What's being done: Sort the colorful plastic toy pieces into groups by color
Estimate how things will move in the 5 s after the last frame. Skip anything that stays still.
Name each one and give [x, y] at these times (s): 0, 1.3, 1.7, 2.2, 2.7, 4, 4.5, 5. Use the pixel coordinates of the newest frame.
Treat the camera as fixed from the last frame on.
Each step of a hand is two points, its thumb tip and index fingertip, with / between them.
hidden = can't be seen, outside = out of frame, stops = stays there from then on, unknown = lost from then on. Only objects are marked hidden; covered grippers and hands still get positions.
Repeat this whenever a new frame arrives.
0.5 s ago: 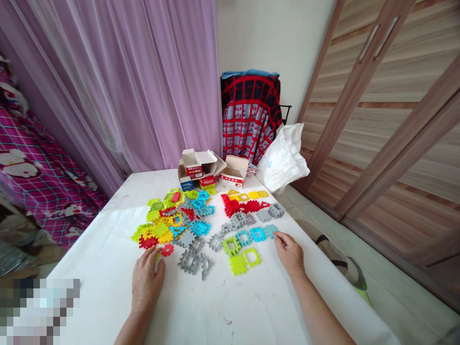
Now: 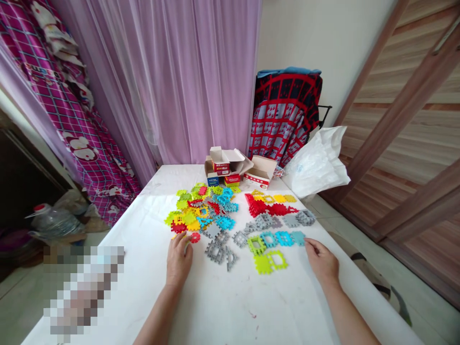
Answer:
solid gray square piece: [212, 230] [213, 230] [214, 231] [242, 252] [262, 261] hidden [307, 216] [307, 216]
left hand: [188, 244]/[193, 238] [219, 236]/[208, 225] [218, 237]/[212, 225] [241, 263]/[241, 239] [261, 271]/[264, 248] [205, 266]/[208, 246] [202, 264]/[202, 245] [200, 264]/[201, 251]
right hand: [307, 243]/[304, 241] [306, 245]/[303, 242] [307, 244]/[303, 241] [262, 262]/[257, 245] [275, 269]/[267, 257] [302, 222]/[291, 212] [309, 220]/[302, 213] [300, 243]/[294, 239]

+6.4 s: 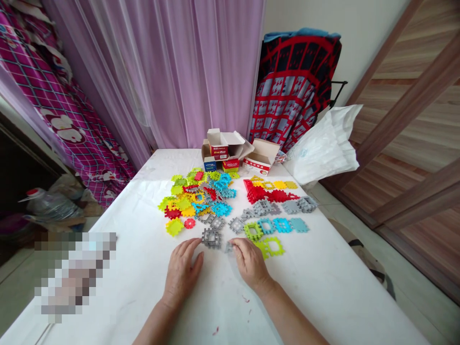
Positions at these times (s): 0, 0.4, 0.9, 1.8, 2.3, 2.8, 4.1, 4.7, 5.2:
gray triangle piece: [229, 247] [227, 259] [230, 245] [243, 214] [246, 213] [248, 213] [249, 208] [243, 210] [243, 210]
left hand: [200, 252]/[202, 241] [222, 252]/[222, 248] [221, 244]/[218, 251] [241, 208]/[240, 215] [244, 217]/[241, 211] [245, 220]/[243, 212] [250, 213]/[245, 207] [238, 212]/[235, 208] [236, 229]/[233, 229]
right hand: [236, 246]/[229, 245] [232, 250]/[226, 251] [235, 250]/[231, 240] [290, 231]/[284, 228] [287, 231]/[281, 228] [286, 232]/[279, 229] [287, 222]/[282, 220] stops

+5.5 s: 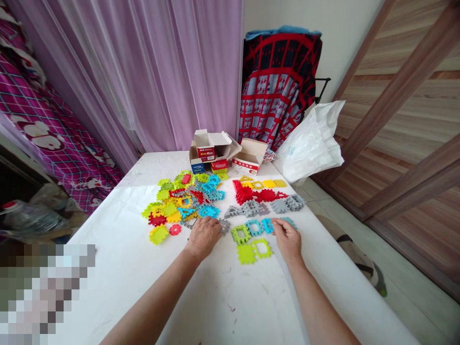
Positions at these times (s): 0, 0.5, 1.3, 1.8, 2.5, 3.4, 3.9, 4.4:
heap of mixed-color toy pieces: [185, 199] [185, 199] [185, 199] [180, 200] [182, 202] [181, 212] [174, 216] [178, 217]
left hand: [222, 234]/[222, 233] [202, 218]/[203, 219] [187, 170]/[187, 170] [185, 180]/[184, 184] [189, 183]/[191, 185] [174, 195]/[172, 189] [161, 191]/[163, 191] [169, 191]/[169, 188]

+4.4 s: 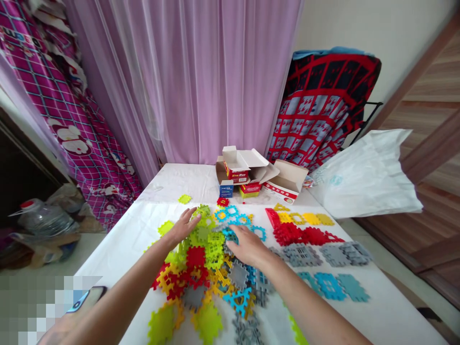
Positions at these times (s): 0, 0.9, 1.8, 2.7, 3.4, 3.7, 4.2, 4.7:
solid lime green square piece: [208, 321] [208, 321] [208, 321] [208, 321] [208, 321] [228, 325] [233, 324] [226, 316]
solid lime green square piece: [162, 324] [162, 324] outside hidden outside stops
heap of mixed-color toy pieces: [208, 254] [203, 261] [210, 270] [214, 241] stops
gray square frame piece: [248, 332] [248, 332] outside [250, 296] stops
left hand: [196, 215]/[194, 208] [178, 234]/[176, 226] outside/[190, 321] [191, 313]/[181, 281] [172, 312]/[181, 295] [174, 315]/[182, 297] [195, 322]/[205, 304] [205, 327]/[217, 306]
right hand: [228, 242]/[228, 228] [236, 256]/[239, 237] outside/[239, 319] [243, 341]/[236, 322] [243, 335]/[240, 323] [233, 333]/[233, 314] [239, 335]/[239, 302] [225, 337]/[230, 298]

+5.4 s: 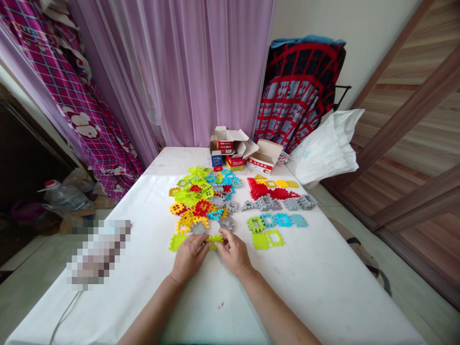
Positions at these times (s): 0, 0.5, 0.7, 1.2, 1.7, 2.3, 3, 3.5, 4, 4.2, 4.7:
solid lime green square piece: [214, 241] [216, 250] [224, 251] [263, 242] [262, 241] stops
left hand: [209, 243]/[210, 238] [212, 244]/[215, 240] [212, 244]/[215, 239] [212, 245]/[215, 243] [211, 245]/[215, 243] [211, 244]/[215, 243] [211, 244]/[215, 243] [209, 249]/[214, 249] [207, 258]/[213, 257] [193, 257]/[196, 250] [178, 250]/[175, 253]
right hand: [219, 243]/[218, 232] [221, 260]/[219, 239] [229, 260]/[230, 240] [273, 253]/[266, 235] [267, 251]/[263, 235] [262, 248]/[257, 235] [293, 226]/[289, 227] [277, 245]/[274, 239] [280, 244]/[276, 241] [283, 241]/[281, 239] [288, 240]/[284, 238]

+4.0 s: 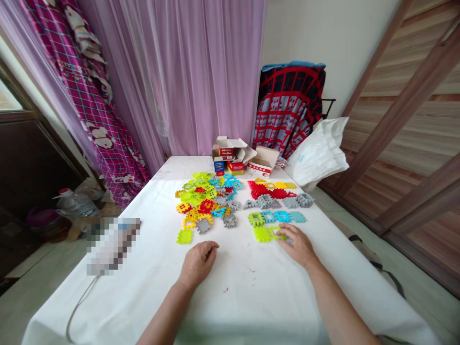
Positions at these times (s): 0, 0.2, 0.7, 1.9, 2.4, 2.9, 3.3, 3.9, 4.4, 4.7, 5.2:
solid lime green square piece: [185, 236] [185, 236] [186, 233] [254, 236] [263, 231] stops
left hand: [212, 248]/[218, 248] [199, 247]/[201, 241] [185, 240]/[182, 245] [254, 241]/[249, 247] [230, 232]/[231, 238] [228, 232]/[230, 239] [229, 232]/[230, 239] [230, 235]/[231, 240] [232, 238]/[233, 242] [230, 236]/[232, 242] [234, 234]/[233, 238]
right hand: [281, 238]/[277, 236] [284, 234]/[281, 234] [288, 233]/[284, 232] [260, 245]/[258, 228] [271, 239]/[268, 226] [270, 240]/[265, 226] [272, 240]/[265, 226] [293, 233]/[288, 231] [291, 234]/[284, 232] [291, 234]/[285, 233] [292, 238]/[290, 236]

